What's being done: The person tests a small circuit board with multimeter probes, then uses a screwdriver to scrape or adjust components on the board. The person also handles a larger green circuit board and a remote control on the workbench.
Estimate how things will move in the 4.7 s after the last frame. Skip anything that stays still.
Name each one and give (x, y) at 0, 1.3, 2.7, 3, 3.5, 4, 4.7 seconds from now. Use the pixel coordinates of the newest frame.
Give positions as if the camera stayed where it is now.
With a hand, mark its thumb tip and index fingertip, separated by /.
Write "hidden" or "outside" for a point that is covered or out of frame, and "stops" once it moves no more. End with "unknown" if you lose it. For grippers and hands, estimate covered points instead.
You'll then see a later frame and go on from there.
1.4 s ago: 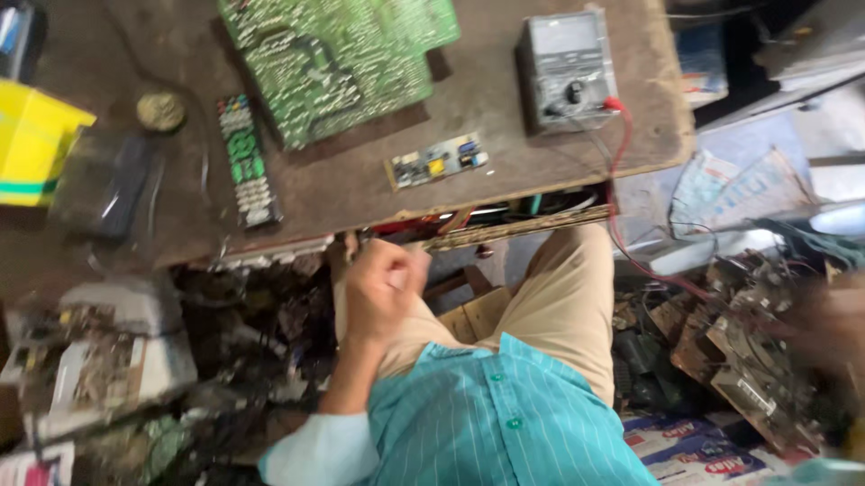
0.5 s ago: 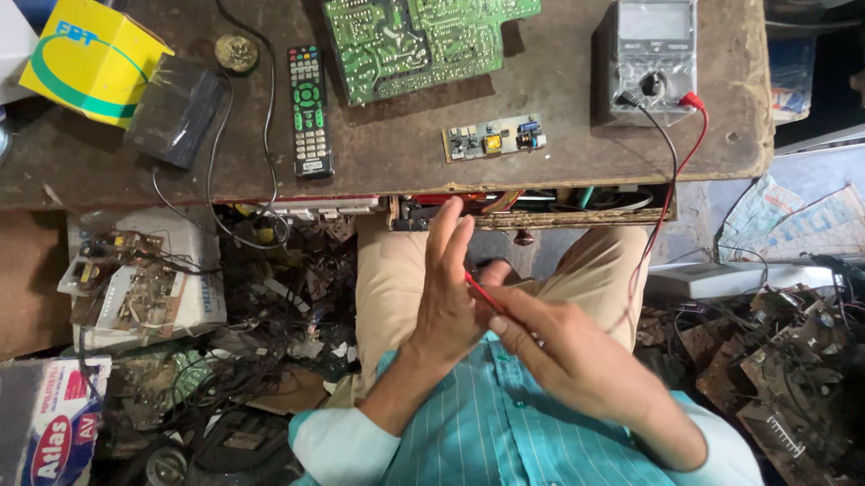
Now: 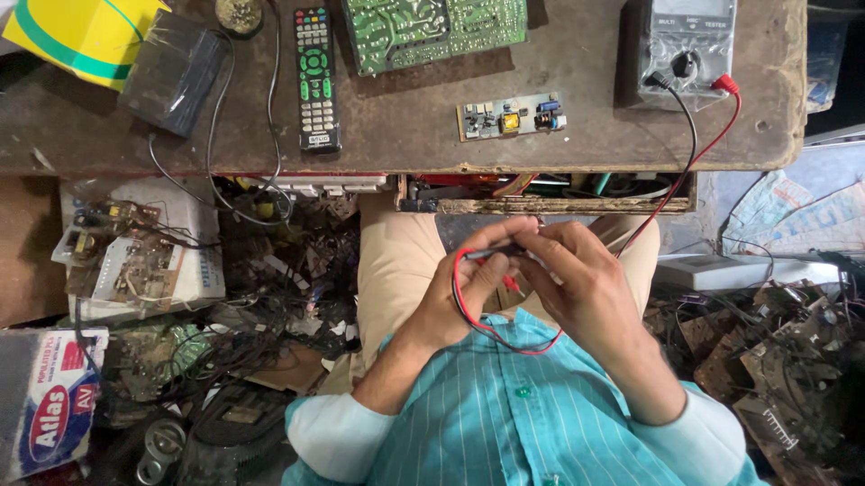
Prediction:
red multimeter probe: (508, 281) hidden (516, 239) (484, 188) (428, 97) (441, 98) (455, 101)
black multimeter probe: (497, 250) hidden (612, 218) (583, 245) (700, 174) (576, 111) (561, 130)
left hand: (502, 259)/(521, 224) (532, 258)/(549, 216) (551, 306)/(559, 272) (501, 265)/(525, 231) (421, 88)/(428, 85) (465, 101)/(451, 87) (476, 102)/(466, 95)
right hand: (525, 266)/(522, 233) (627, 252)/(579, 213) (579, 247)/(552, 253) (567, 269)/(542, 275) (714, 202)/(720, 149) (561, 118)/(561, 105) (530, 125)/(537, 113)

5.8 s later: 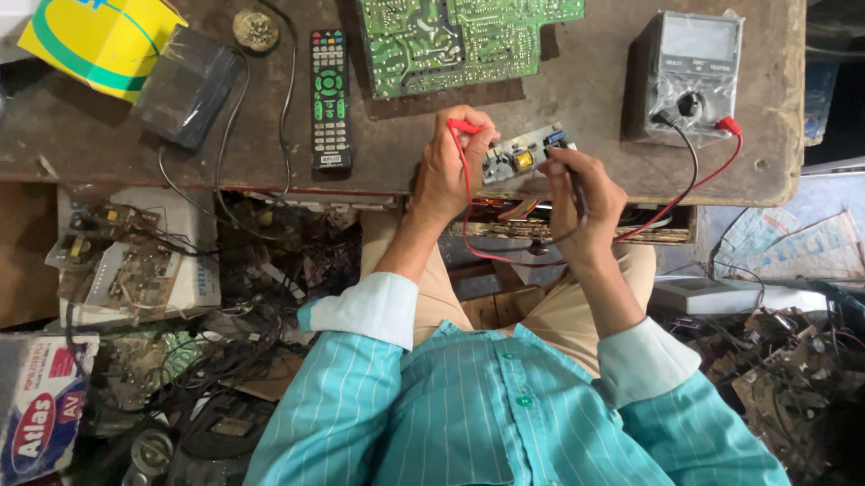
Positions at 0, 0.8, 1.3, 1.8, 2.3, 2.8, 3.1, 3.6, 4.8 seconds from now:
black multimeter probe: (574, 186) (583, 143) (575, 144) (575, 155) (564, 172) (567, 170) (571, 169) (565, 164) (563, 159)
right hand: (560, 160)/(560, 150) (560, 138)/(557, 125) (549, 140)/(547, 130) (548, 151)/(549, 140) (538, 167)/(541, 160) (541, 165)/(543, 156) (543, 165)/(542, 155) (539, 158)/(541, 151) (537, 155)/(539, 148)

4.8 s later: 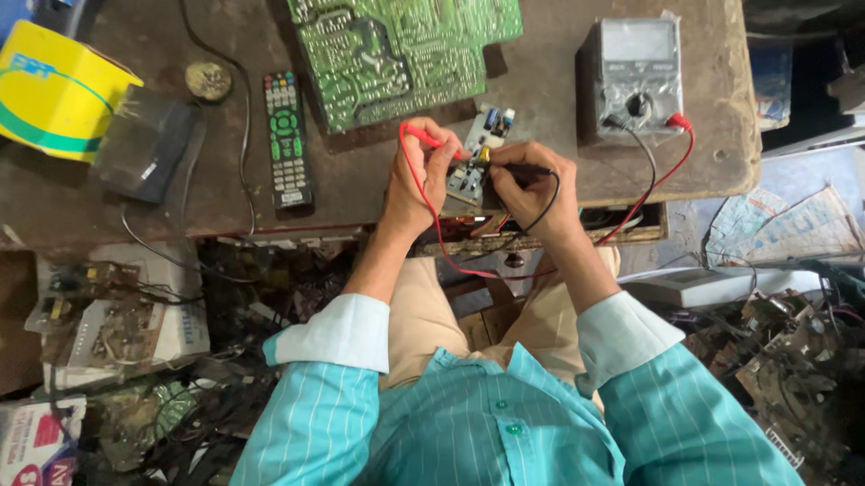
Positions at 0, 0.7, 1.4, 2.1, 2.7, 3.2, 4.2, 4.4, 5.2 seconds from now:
red multimeter probe: (428, 139) (430, 139) (436, 168) (519, 352) (553, 194) (530, 155) (522, 173) stops
black multimeter probe: (523, 169) (533, 165) (543, 161) (465, 176) (394, 188) (419, 156) (428, 152) stops
left hand: (452, 140)/(440, 134) (450, 143)/(440, 139) (459, 181)/(457, 176) (498, 331)/(519, 301) (417, 185)/(419, 176) (448, 156)/(445, 151) (453, 156)/(447, 152) (453, 153)/(444, 150) (451, 150)/(440, 146)
right hand: (497, 167)/(498, 160) (502, 167)/(504, 159) (520, 163)/(516, 143) (510, 349)/(509, 338) (619, 163)/(538, 181) (507, 154)/(520, 144) (495, 171)/(500, 167) stops

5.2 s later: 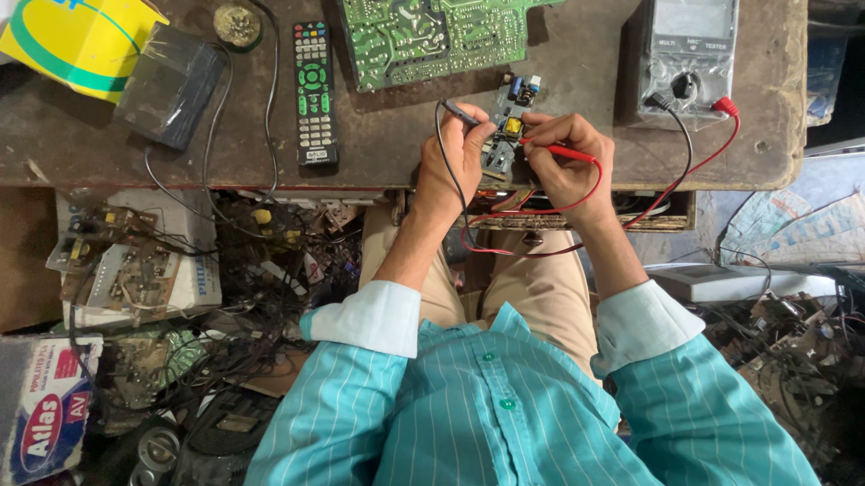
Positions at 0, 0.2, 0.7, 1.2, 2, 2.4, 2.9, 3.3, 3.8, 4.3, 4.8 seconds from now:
red multimeter probe: (561, 151) (562, 151) (560, 150) (562, 150) (573, 140) (572, 197) (570, 200) (565, 186) (553, 187) (552, 188) (554, 179)
black multimeter probe: (462, 116) (461, 115) (461, 115) (459, 111) (458, 112) (463, 199) (469, 160) (478, 150) (481, 153) (477, 147) (476, 140)
left hand: (489, 122)/(477, 118) (488, 123)/(477, 118) (487, 122)/(477, 118) (486, 120)/(476, 116) (487, 121)/(478, 116) (482, 193)/(481, 181) (497, 160)/(493, 153) (505, 152)/(497, 146) (507, 156)/(500, 147) (503, 151)/(491, 140) (500, 146)/(491, 138)
right hand: (533, 143)/(538, 143) (533, 141)/(538, 142) (533, 142)/(538, 142) (533, 142)/(538, 142) (540, 130)/(548, 131) (560, 189)/(555, 181) (556, 193)/(554, 181) (541, 175)/(552, 173) (533, 179)/(545, 176) (533, 179)/(543, 175) (537, 166)/(547, 164)

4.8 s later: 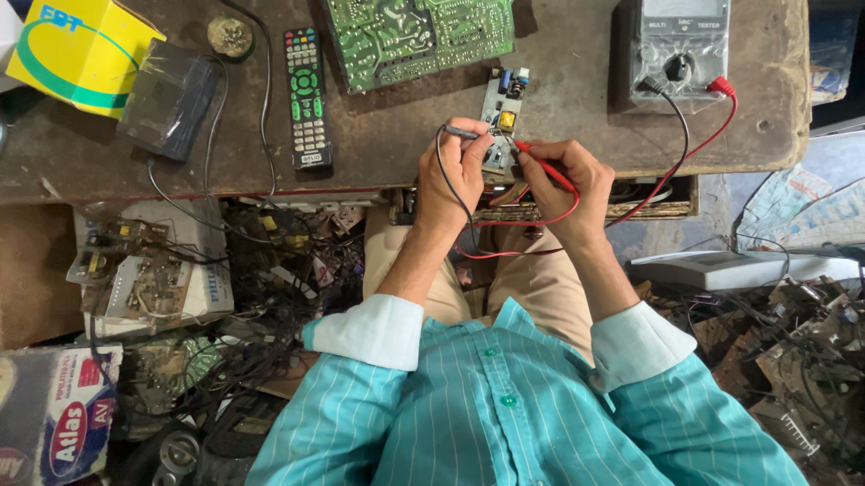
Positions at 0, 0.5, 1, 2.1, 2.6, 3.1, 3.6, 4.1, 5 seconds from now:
small circuit board with yellow transformer: (503, 119) (503, 119) (503, 119) (503, 119) (503, 119) (503, 119) (503, 119) (500, 88) (508, 80)
red multimeter probe: (546, 167) (546, 164) (544, 167) (574, 258) (573, 112) outside hidden hidden hidden
left hand: (487, 137)/(478, 130) (492, 140)/(480, 132) (494, 138)/(481, 132) (520, 282)/(521, 264) (437, 315)/(436, 283) (421, 319)/(417, 289) (502, 169)/(459, 135) (477, 119)/(473, 84) (486, 111)/(458, 47)
right hand: (526, 155)/(536, 152) (524, 154)/(535, 151) (521, 157)/(531, 154) (543, 284)/(549, 252) (788, 212)/(760, 178) unknown

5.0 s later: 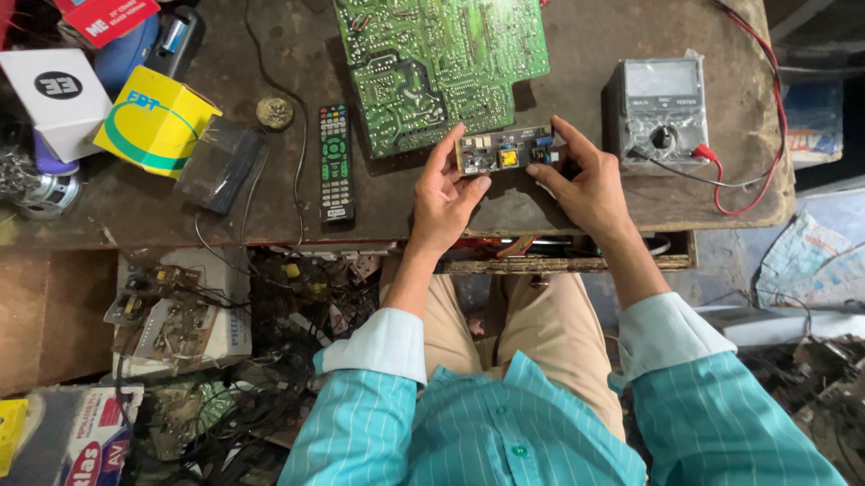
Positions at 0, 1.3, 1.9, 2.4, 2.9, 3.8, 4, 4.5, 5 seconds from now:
small circuit board with yellow transformer: (507, 151) (510, 165) (511, 178) (507, 176) (503, 172) (504, 318) (497, 340) (478, 341) (489, 350)
left hand: (487, 179)/(461, 125) (486, 183)/(465, 141) (457, 168)/(470, 181) (480, 179)/(465, 156) (475, 178)/(472, 165) (474, 308)/(500, 317) (473, 331)/(497, 339) (455, 338)/(484, 338) (460, 350)/(488, 352)
right hand: (533, 170)/(556, 116) (540, 175)/(556, 131) (551, 155)/(551, 161) (546, 163)/(547, 150) (546, 165)/(548, 139) (540, 279)/(535, 255) (526, 312)/(531, 277) (461, 401)/(518, 289) (471, 410)/(515, 286)

